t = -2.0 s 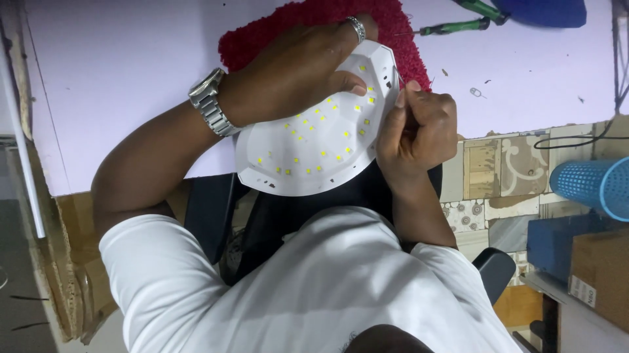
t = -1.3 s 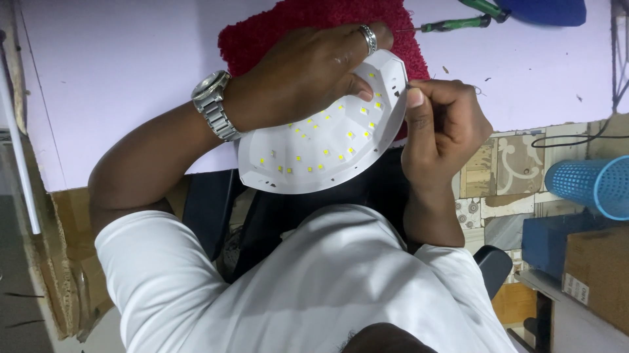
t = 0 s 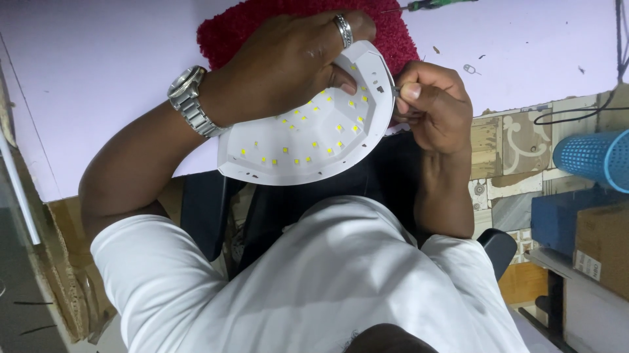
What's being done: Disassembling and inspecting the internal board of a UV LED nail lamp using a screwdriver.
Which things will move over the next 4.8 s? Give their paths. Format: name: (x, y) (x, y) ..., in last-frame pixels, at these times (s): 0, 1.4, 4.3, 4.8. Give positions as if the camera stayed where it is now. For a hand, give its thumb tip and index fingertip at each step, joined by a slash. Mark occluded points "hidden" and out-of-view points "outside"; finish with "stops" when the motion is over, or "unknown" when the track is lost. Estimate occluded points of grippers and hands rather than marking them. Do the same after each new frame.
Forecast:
white UV LED nail lamp: (309, 120) (309, 111) (339, 52) (331, 68)
small flat dark pry tool: (397, 90) (392, 114) (372, 83) (378, 109)
left hand: (343, 75)/(367, 39) (345, 64)/(314, 51) unknown
right hand: (405, 85)/(402, 104) (397, 119)/(397, 143) (381, 93)/(370, 83) (385, 115)/(383, 100)

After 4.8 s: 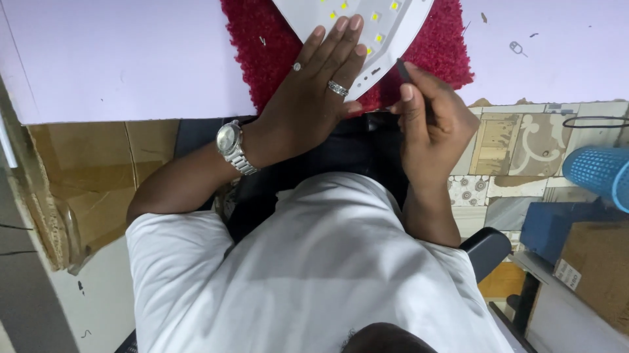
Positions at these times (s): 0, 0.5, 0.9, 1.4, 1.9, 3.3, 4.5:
white UV LED nail lamp: (356, 18) (368, 24) (375, 20) (369, 18) (373, 17) outside hidden
small flat dark pry tool: (403, 72) (371, 92) (363, 87) (357, 88) (350, 87) outside hidden
left hand: (368, 98)/(368, 46) (361, 100)/(369, 55) (366, 85)/(369, 49) (364, 94)/(363, 54) (363, 94)/(363, 57) (349, 72)/(296, 63) outside
right hand: (407, 83)/(409, 64) (395, 89)/(381, 83) (376, 89)/(372, 82) (368, 81)/(371, 88) (368, 87)/(365, 83) outside outside

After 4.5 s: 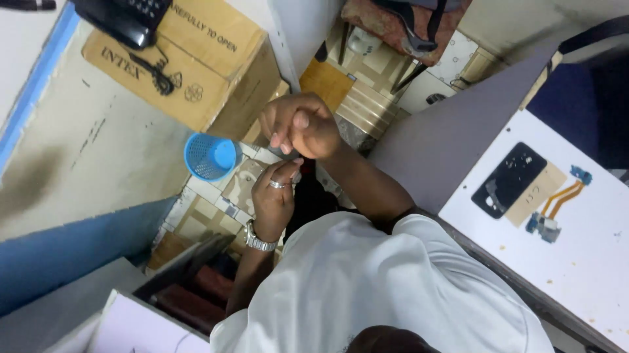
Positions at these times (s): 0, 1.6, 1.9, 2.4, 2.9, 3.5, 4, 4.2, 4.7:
left hand: (290, 172)/(300, 165) outside outside outside outside outside outside outside outside
right hand: (296, 123)/(273, 149) outside outside outside outside outside outside outside outside

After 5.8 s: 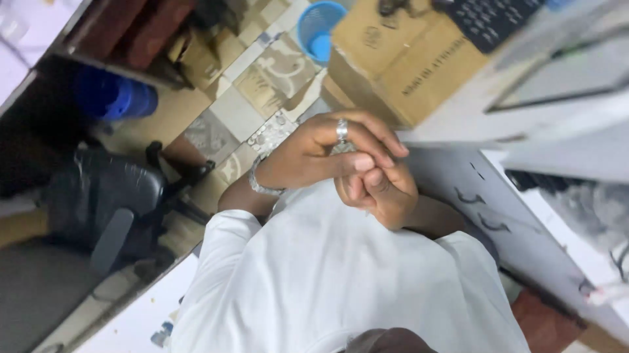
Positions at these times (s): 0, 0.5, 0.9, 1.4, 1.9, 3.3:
clear-handled tester screwdriver: (372, 167) (103, 55) (23, 21) outside outside outside
left hand: (371, 168)/(394, 164) (40, 36)/(56, 41) (11, 56)/(11, 71) outside outside outside
right hand: (372, 173)/(348, 186) (142, 63)/(147, 64) (27, 2)/outside outside outside outside

